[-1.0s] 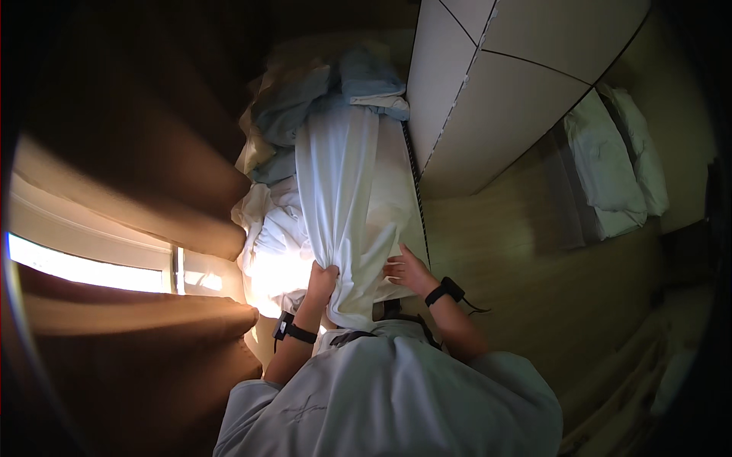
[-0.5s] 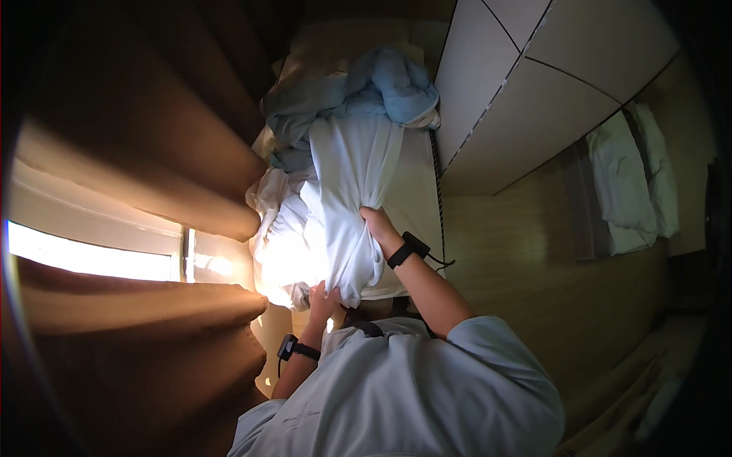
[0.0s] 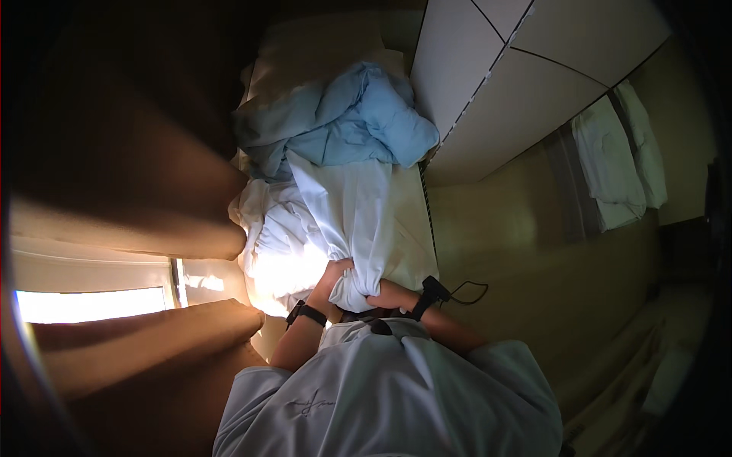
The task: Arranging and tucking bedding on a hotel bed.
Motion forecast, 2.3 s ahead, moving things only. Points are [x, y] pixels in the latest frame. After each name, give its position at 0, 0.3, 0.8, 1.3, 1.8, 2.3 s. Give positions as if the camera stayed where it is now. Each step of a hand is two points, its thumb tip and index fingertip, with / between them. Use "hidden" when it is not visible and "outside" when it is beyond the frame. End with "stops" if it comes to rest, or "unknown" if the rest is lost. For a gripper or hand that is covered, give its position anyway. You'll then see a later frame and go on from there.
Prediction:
white bed sheet: [349, 223] [345, 215] [338, 188] [334, 104] [295, 165] [295, 251]
left hand: [356, 267]/[360, 256] [347, 263]/[345, 244] [324, 285]/[320, 269] [301, 280]/[294, 261] [292, 284]/[276, 263] [297, 310]/[293, 300]
right hand: [366, 299]/[355, 284] [399, 238]/[372, 244] [353, 144]/[354, 146] [330, 96]/[315, 70] [300, 188]/[295, 153] [427, 329]/[427, 333]

